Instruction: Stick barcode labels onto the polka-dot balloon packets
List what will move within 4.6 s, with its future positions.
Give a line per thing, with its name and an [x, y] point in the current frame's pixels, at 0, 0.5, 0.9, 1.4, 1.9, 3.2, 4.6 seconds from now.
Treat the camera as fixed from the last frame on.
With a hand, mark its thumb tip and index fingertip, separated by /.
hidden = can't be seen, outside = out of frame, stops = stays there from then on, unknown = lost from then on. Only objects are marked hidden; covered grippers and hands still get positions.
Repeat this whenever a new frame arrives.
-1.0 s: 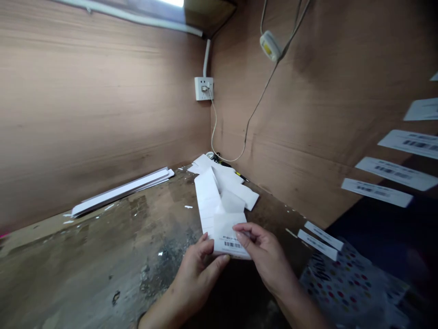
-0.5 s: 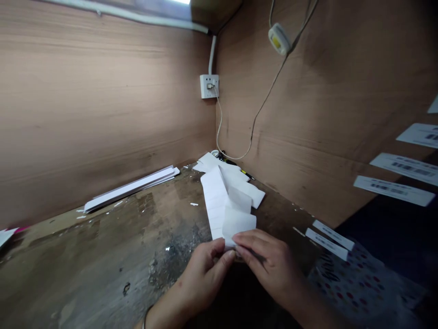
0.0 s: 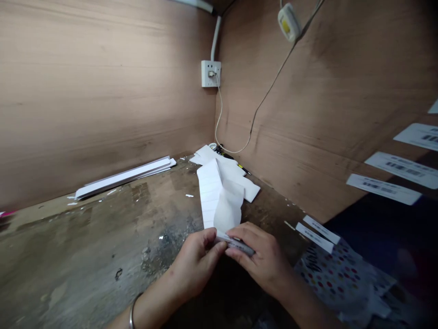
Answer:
white barcode label: [235, 243] [226, 241] [225, 241] [324, 208] [302, 245] [306, 251] [306, 251]
white barcode label: hidden hidden hidden [221, 244] [230, 250] [221, 237] [307, 275]
white barcode label: hidden hidden hidden hidden hidden [231, 246] [236, 226]
left hand: [229, 243]/[229, 251] [226, 245]/[225, 256] [226, 248]/[228, 256] [218, 242]/[221, 246] [223, 246]/[228, 246] [227, 242]/[231, 253] [229, 244]/[232, 247]
right hand: [230, 247]/[227, 236] [232, 240]/[226, 242] [231, 243]/[228, 240] [323, 214]/[323, 212] [299, 254]/[294, 246] [229, 235]/[224, 238] [247, 217]/[246, 207]

